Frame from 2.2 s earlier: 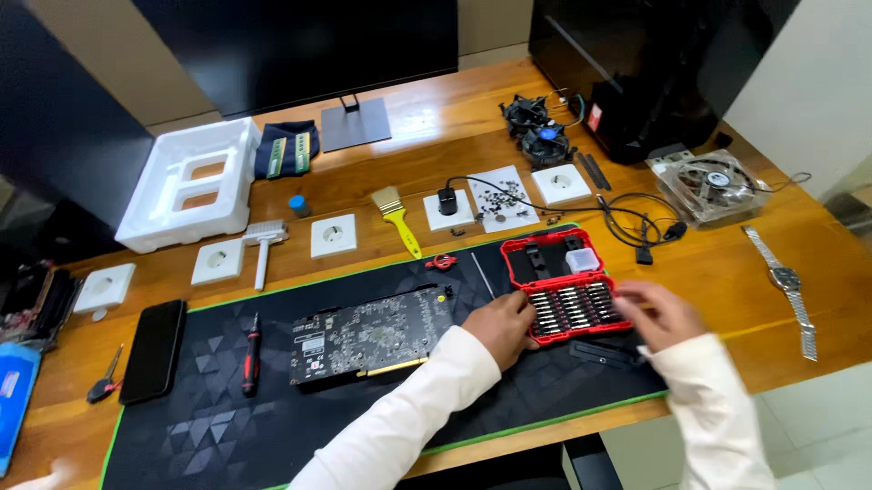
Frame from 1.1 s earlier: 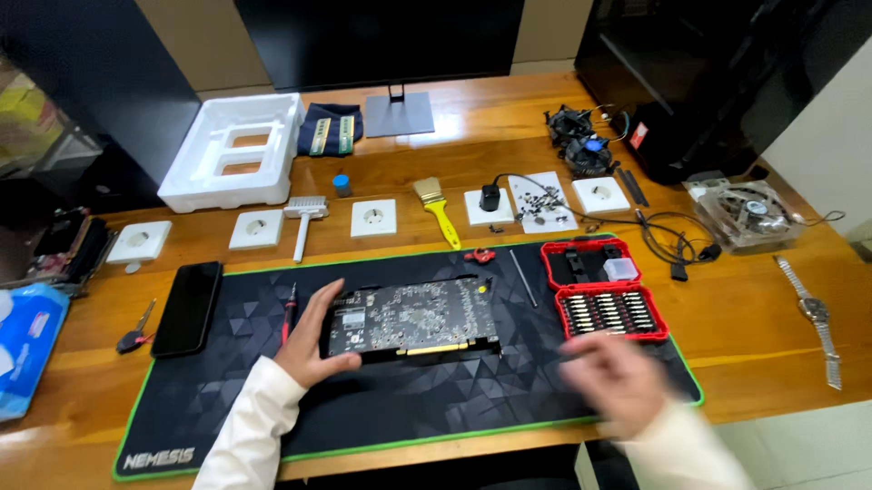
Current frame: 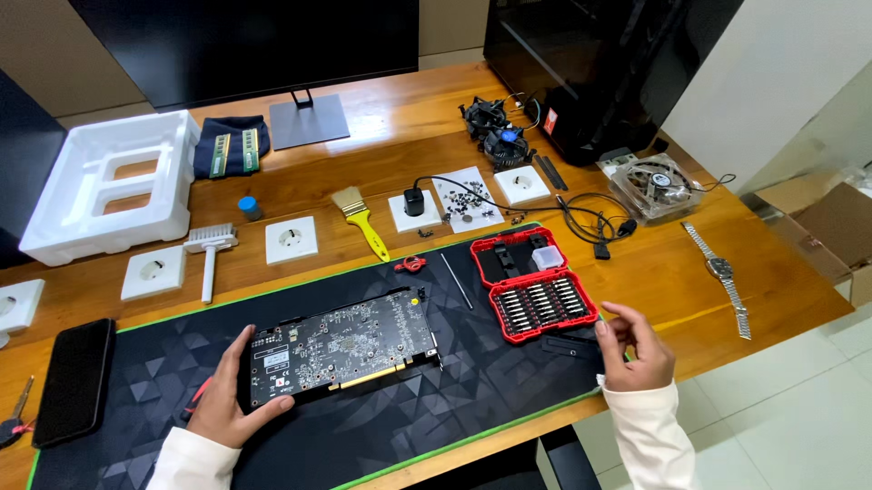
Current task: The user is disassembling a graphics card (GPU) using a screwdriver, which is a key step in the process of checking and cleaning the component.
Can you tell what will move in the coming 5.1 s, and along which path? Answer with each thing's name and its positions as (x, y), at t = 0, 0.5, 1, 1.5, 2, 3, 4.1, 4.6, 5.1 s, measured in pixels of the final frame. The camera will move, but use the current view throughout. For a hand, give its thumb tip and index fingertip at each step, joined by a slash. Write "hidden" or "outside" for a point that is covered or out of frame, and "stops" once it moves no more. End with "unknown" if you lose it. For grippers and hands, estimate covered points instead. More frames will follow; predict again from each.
red screwdriver bit case: (531, 283) (531, 283) (531, 283) (529, 281) (529, 280) (519, 288) (507, 278) stops
left hand: (289, 402)/(252, 328) (290, 401)/(254, 325) (301, 374)/(272, 323) (515, 384)/(499, 376) (523, 360)/(508, 327) (523, 320)/(514, 302) (512, 327)/(503, 305) (515, 328)/(500, 299) (515, 329)/(499, 296)
right hand: (602, 324)/(606, 307) (601, 329)/(602, 314) (592, 323)/(592, 310) (554, 330)/(563, 319) (543, 333)/(554, 322) (555, 336)/(562, 326) unknown

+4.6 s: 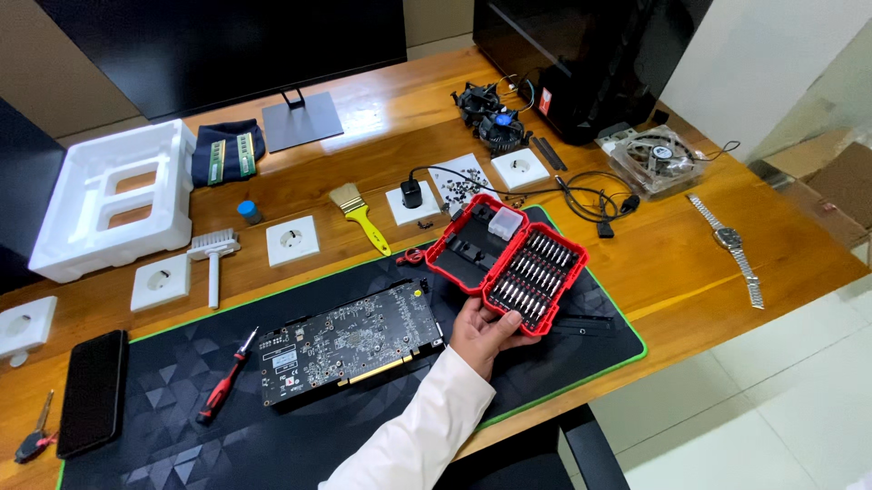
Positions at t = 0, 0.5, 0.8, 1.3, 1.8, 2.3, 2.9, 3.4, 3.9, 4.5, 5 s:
red screwdriver bit case: (505, 265) (504, 262) (502, 263) (489, 262) (484, 260) (484, 259) (481, 262) (488, 268) (487, 267) (482, 264) (478, 261)
left hand: (517, 312)/(502, 284) (518, 313)/(500, 282) (522, 313)/(499, 279) (523, 315)/(492, 277) stops

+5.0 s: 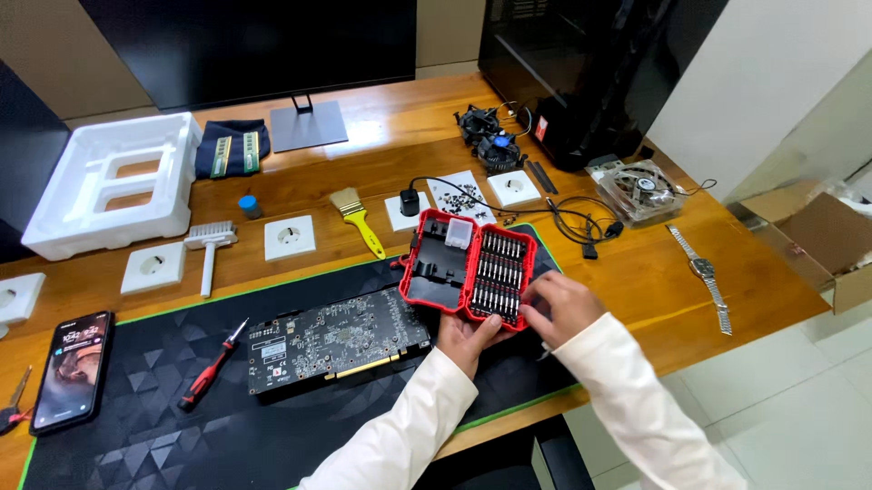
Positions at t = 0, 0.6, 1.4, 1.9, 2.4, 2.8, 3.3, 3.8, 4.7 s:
flat black plastic pry tool: (559, 337) (559, 337) (559, 337) (559, 337) (559, 337) (564, 329) (569, 319) (530, 313) (546, 306)
right hand: (523, 307)/(526, 298) (512, 311)/(518, 302) (521, 307)/(521, 304) (516, 315)/(522, 309) (549, 312)/(549, 307) (543, 314)/(544, 305) (549, 325)/(551, 316) (522, 316)/(522, 303) (536, 309)/(540, 295)

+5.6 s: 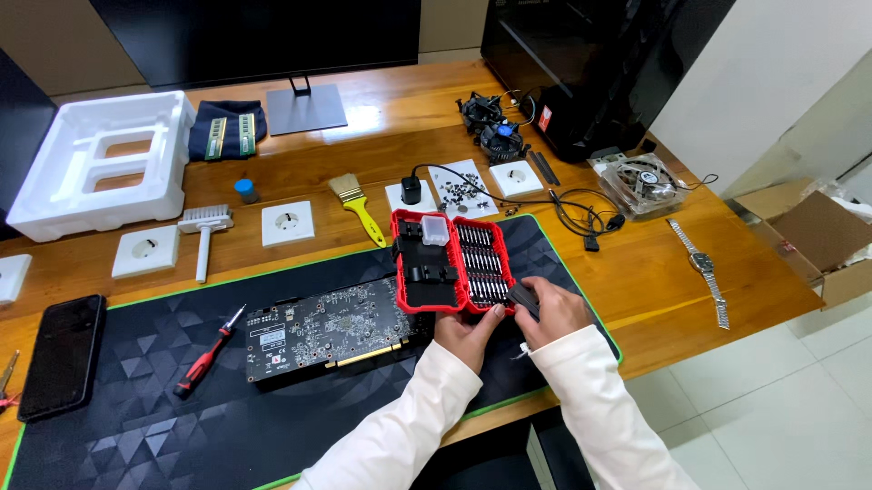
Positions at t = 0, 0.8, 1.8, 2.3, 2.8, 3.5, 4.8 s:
flat black plastic pry tool: (525, 298) (521, 300) (527, 296) (527, 299) (553, 303) (593, 333) (593, 333)
left hand: (503, 309)/(474, 281) (501, 310)/(475, 283) (500, 307)/(472, 281) (499, 304)/(471, 276) (508, 307)/(484, 275) (521, 305)/(493, 281) (511, 305)/(485, 279)
right hand: (518, 306)/(524, 283) (519, 306)/(522, 284) (520, 306)/(525, 283) (520, 304)/(526, 282) (550, 307)/(556, 285) (517, 299)/(527, 299) (518, 293)/(525, 294)

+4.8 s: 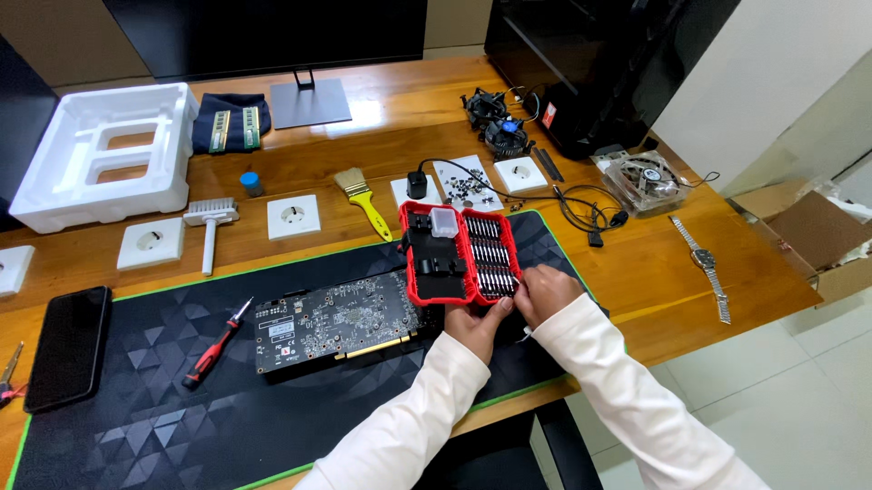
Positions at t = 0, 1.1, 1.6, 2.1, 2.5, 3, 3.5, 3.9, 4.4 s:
red screwdriver bit case: (462, 255) (492, 242) (527, 225) (523, 235) (522, 238) (513, 238) (512, 252) (518, 253) (523, 247)
small screwdriver bit: hidden hidden hidden hidden hidden hidden (578, 330) (579, 340) (521, 292)
left hand: (515, 297)/(489, 273) (541, 293)/(516, 270) (577, 277)/(545, 252) (571, 282)/(539, 259) (564, 286)/(536, 265) (550, 279)/(521, 260) (506, 262)/(476, 247) (493, 269)/(471, 256) (518, 292)/(506, 291)
right hand: (520, 287)/(527, 288) (541, 283)/(552, 285) (577, 267)/(586, 266) (573, 273)/(582, 264) (565, 279)/(574, 271) (569, 280)/(576, 282) (583, 335)/(583, 336) (585, 343)/(584, 346) (528, 298)/(529, 296)

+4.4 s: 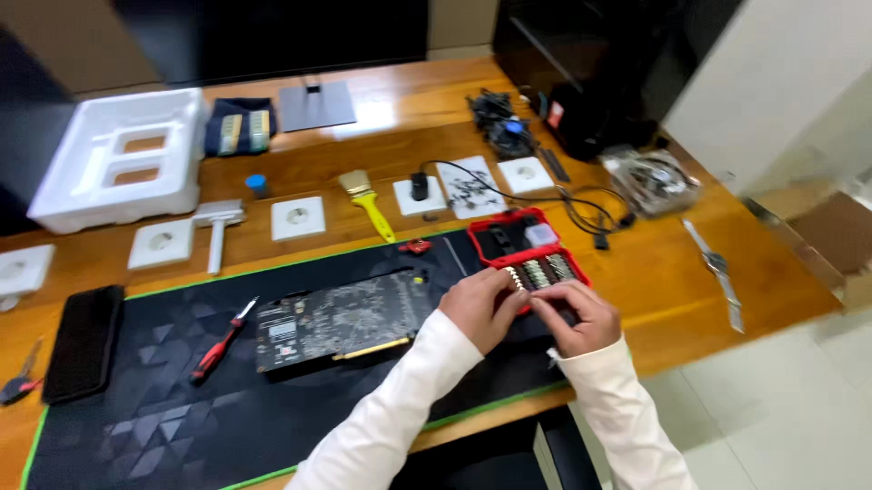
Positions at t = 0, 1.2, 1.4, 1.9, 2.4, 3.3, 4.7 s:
red and black screwdriver: (222, 343) hidden hidden hidden hidden hidden (128, 263)
silver metal extension rod: (454, 256) (432, 181) (383, 127) (340, 141) (330, 142) (329, 144) (434, 221)
small screwdriver bit: (526, 293) (282, 157) (283, 157) (274, 152) (268, 150) (271, 153) (402, 238)
left hand: (523, 293)/(511, 291) (276, 158)/(280, 142) (274, 155)/(281, 150) (273, 151)/(265, 144) (269, 151)/(259, 143) (265, 148)/(266, 141) (126, 248)/(138, 247)
right hand: (533, 298)/(533, 297) (425, 201)/(427, 195) (377, 126)/(380, 121) (338, 132)/(351, 126) (330, 136)/(343, 131) (335, 145)/(341, 142) (455, 206)/(440, 209)

